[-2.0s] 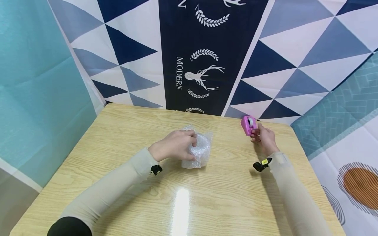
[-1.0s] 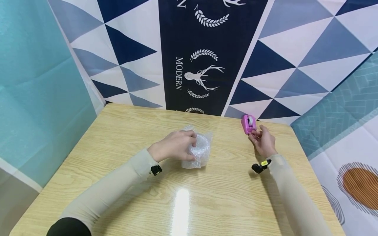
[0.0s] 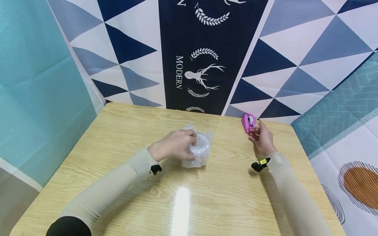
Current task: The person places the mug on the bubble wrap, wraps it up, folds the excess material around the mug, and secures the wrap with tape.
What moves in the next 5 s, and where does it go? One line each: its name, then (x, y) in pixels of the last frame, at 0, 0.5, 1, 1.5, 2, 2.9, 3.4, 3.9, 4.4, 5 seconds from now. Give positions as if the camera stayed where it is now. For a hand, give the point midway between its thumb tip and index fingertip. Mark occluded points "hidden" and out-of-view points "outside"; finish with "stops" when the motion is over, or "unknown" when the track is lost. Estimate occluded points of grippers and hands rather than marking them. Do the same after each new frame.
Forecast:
right hand: (263, 125) (261, 123) (264, 126) (264, 132) (260, 134) stops

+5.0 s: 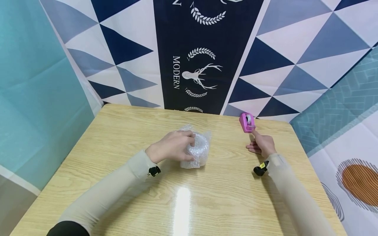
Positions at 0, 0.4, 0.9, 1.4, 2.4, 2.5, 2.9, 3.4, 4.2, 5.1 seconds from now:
strip of clear tape: (252, 136) (252, 134) (255, 134) (256, 129) hidden hidden hidden (207, 143) (198, 155) (199, 157)
left hand: (199, 154) (199, 154) (199, 154) (201, 151) (203, 144) (205, 143) (215, 145) (215, 148) (195, 161) (200, 163)
right hand: (258, 135) (258, 137) (261, 135) (263, 128) (228, 133) (226, 135) (227, 136) (226, 136) (213, 156) (213, 156)

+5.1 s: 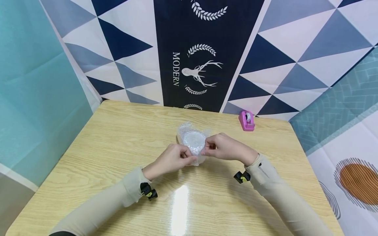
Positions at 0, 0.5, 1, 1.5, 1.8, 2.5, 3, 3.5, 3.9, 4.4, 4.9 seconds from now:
left hand: (199, 161) (200, 162) (200, 163) (199, 162) (199, 162) (199, 162) (199, 162) (199, 161) (193, 161) (192, 162) (199, 148)
right hand: (212, 154) (211, 153) (211, 153) (211, 153) (211, 153) (210, 153) (211, 153) (211, 153) (213, 153) (209, 144) (203, 149)

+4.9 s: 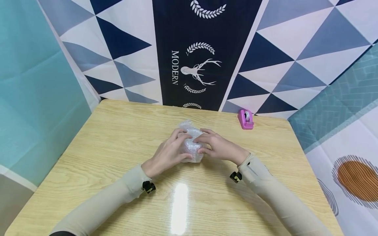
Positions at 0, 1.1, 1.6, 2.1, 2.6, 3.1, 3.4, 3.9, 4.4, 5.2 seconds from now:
left hand: (198, 147) (200, 151) (201, 150) (202, 149) (202, 150) (201, 151) (202, 148) (200, 147) (197, 136) (199, 133)
right hand: (202, 147) (200, 150) (200, 152) (199, 147) (201, 148) (205, 149) (199, 149) (203, 144) (217, 133) (210, 136)

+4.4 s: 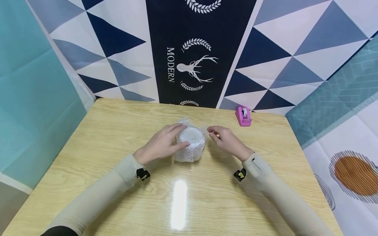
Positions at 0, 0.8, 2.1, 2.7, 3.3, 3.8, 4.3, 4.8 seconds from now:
left hand: (194, 134) (197, 131) (200, 130) stops
right hand: (215, 131) (207, 135) (206, 135) (242, 120) (255, 120) (251, 119) (249, 116) (249, 117)

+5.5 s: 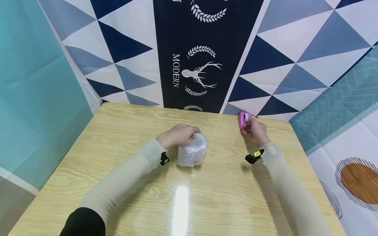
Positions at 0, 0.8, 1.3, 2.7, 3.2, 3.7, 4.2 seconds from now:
mug wrapped in bubble wrap: (192, 149) (192, 149) (192, 150) (191, 157) (189, 161) (188, 159) (193, 149)
strip of clear tape: hidden hidden (251, 130) (225, 131) (204, 139) (194, 139) (203, 136)
left hand: (204, 135) (204, 135) (204, 135) (204, 152) (203, 150) (193, 145) (200, 136)
right hand: (253, 121) (254, 123) (255, 128) (233, 133) (214, 140) (204, 138) (213, 137)

